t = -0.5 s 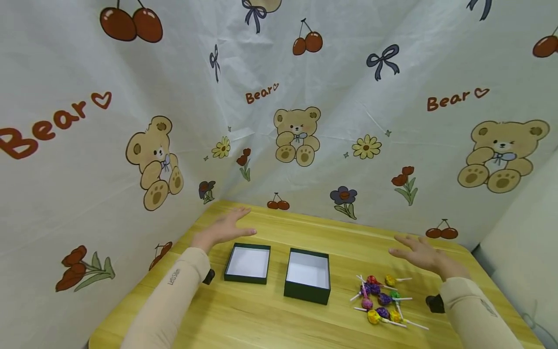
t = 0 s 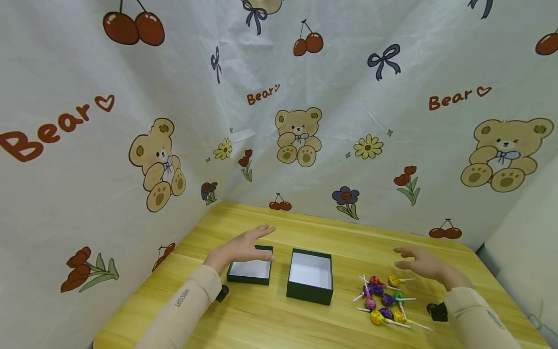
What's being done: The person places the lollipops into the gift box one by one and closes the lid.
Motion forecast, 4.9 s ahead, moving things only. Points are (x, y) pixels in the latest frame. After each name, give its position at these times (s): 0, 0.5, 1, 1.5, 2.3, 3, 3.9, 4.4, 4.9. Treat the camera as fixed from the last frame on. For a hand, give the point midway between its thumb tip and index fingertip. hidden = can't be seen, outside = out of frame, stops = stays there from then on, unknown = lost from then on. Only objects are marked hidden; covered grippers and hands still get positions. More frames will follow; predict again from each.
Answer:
yellow lollipop: (394, 280) (394, 280) (394, 280) (394, 280) (392, 279) (391, 270) (363, 249) (344, 248) (328, 251)
left hand: (279, 243) (284, 256) (290, 262) (295, 272) (297, 277) stops
right hand: (399, 258) (398, 266) (398, 271) (397, 277) (395, 278) (395, 271) (366, 251) (346, 250) (330, 254)

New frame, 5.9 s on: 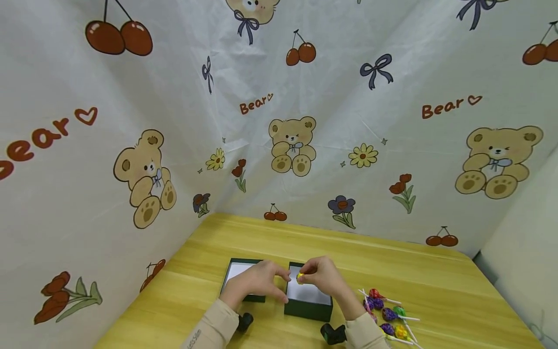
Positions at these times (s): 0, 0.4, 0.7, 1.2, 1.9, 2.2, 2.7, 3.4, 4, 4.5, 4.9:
yellow lollipop: (301, 276) (295, 281) (292, 283) (291, 286) (294, 290) stops
red lollipop: (374, 294) (374, 294) (374, 294) (374, 294) (374, 294) (374, 294) (374, 294) (374, 294) (374, 289) (373, 283) (367, 270)
right hand: (301, 279) (297, 285) (295, 287) (294, 292) (303, 273) (333, 261) (367, 269) (377, 286) (377, 290) (376, 285) (370, 271)

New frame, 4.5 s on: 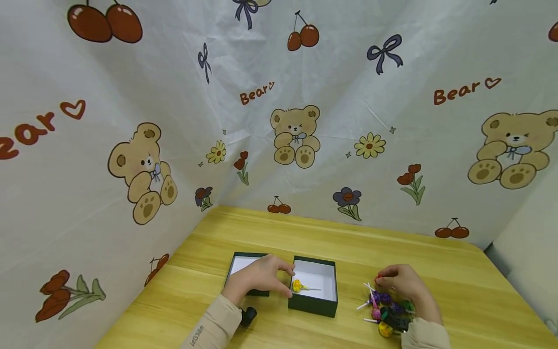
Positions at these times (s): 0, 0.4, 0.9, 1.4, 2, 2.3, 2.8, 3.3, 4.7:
red lollipop: (379, 278) (374, 266) (355, 257) (332, 261) (307, 273) (298, 282) (296, 286) (297, 288) hidden
right hand: (382, 280) (377, 266) (357, 258) (333, 261) (309, 274) (301, 283) (298, 290) (299, 292) (353, 267)

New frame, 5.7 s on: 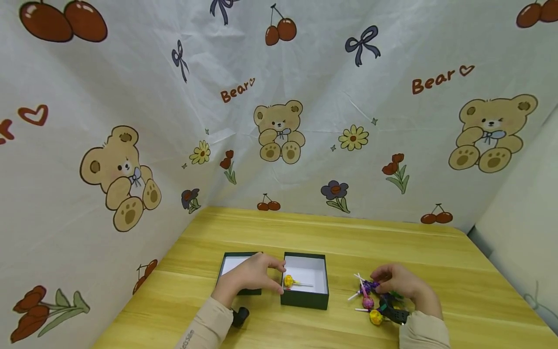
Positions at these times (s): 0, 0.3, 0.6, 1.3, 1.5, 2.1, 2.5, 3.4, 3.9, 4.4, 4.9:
purple lollipop: (375, 286) (373, 284) (374, 280) (369, 260) (366, 256) (355, 248) (348, 246) (330, 246) (317, 248) (302, 254) (293, 267)
right hand: (379, 286) (378, 287) (379, 284) (372, 265) (369, 259) (359, 249) (351, 247) (331, 246) (319, 249) (304, 257) (296, 269)

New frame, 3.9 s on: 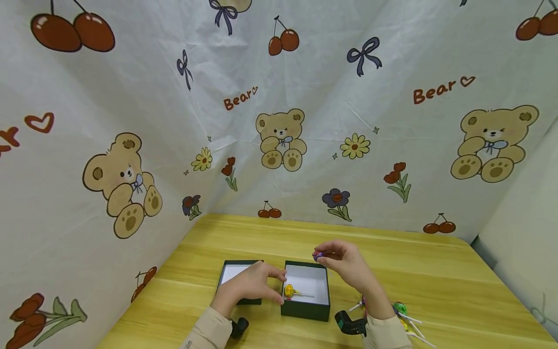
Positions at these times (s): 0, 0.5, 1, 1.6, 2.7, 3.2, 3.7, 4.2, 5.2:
purple lollipop: (318, 256) (304, 262) (294, 276) (291, 283) (290, 290) stops
right hand: (320, 258) (306, 266) (297, 277) (294, 285) (292, 292) (293, 293) (292, 291) (311, 277) (369, 280)

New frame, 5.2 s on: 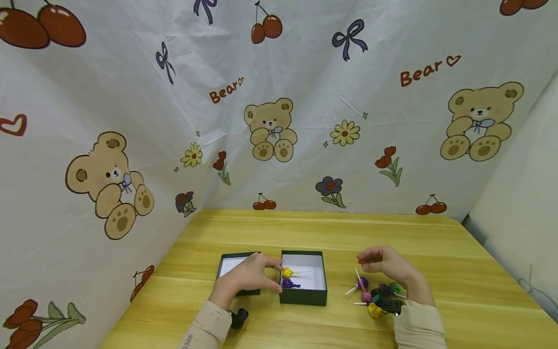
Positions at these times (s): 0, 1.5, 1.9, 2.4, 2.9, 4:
purple and pink lollipop: (363, 283) (361, 281) (361, 278) (363, 263) (362, 250) (334, 238)
right hand: (363, 265) (366, 283) (367, 282) (367, 267) (365, 249) (335, 239)

